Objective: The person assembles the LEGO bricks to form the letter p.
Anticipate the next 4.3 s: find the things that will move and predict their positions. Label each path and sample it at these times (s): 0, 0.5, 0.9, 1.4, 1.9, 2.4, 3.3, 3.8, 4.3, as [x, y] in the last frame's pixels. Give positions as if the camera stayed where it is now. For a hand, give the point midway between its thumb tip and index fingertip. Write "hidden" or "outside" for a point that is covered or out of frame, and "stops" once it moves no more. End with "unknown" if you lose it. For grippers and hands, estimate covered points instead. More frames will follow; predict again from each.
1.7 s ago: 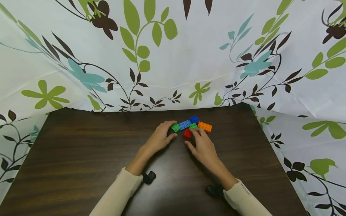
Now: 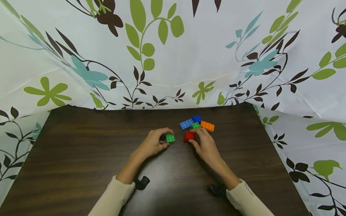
red square brick: [189, 136] [186, 135] [181, 134] [175, 134] [171, 135] [170, 135] stops
right hand: [188, 137] [185, 136] [180, 136] [174, 135] [170, 137] [168, 137] [171, 132] [190, 125] [195, 127]

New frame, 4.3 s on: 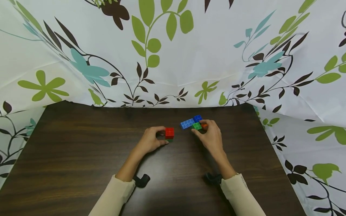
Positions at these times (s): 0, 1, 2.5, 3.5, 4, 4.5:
long orange brick: [205, 126] [208, 126] [212, 125] [199, 120] [184, 124] [177, 128]
right hand: [196, 127] [206, 128] [214, 126] [201, 122] [186, 127] [177, 130]

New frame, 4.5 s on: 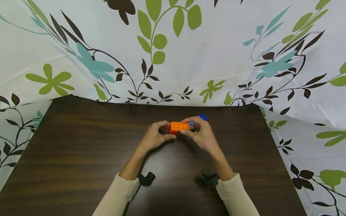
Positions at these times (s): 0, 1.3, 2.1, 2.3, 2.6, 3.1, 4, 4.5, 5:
green square brick: [200, 127] [200, 127] [200, 127] [200, 127] [200, 126] [200, 125] [201, 123] [199, 120] [191, 120]
right hand: [181, 128] [177, 129] [189, 129] [195, 128] [199, 126] [201, 127] [203, 125] [199, 121] [191, 120]

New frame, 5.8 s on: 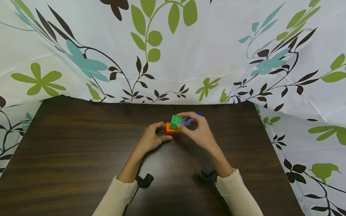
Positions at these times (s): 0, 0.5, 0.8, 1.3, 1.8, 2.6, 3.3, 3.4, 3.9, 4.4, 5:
left hand: [169, 135] [168, 135] [168, 135] [168, 135] [169, 135] [167, 135] [171, 126] [171, 126] [170, 127] stops
right hand: [176, 122] [174, 123] [173, 124] [170, 124] [173, 124] [196, 117] [198, 116] [198, 116] [199, 116] [202, 113] [196, 114]

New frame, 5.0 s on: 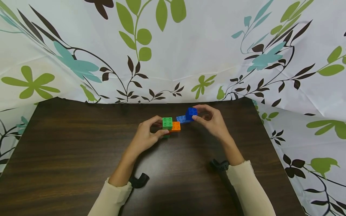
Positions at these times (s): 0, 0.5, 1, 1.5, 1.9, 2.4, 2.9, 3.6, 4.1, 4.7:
dark blue square brick: [191, 113] [185, 117] [181, 121] stops
right hand: [193, 112] [186, 116] [182, 121] [181, 123] [181, 123] [181, 123] [181, 123] [181, 123] [182, 123] [187, 120]

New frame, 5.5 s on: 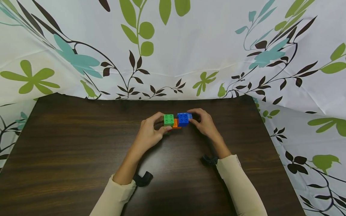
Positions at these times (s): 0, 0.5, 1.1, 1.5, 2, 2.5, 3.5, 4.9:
long light blue brick: [188, 115] [187, 113] [187, 107] [185, 106] [178, 113] [173, 116] [173, 116] [169, 108]
right hand: [187, 116] [190, 113] [191, 107] [190, 106] [183, 112] [178, 117] [176, 118] [174, 107]

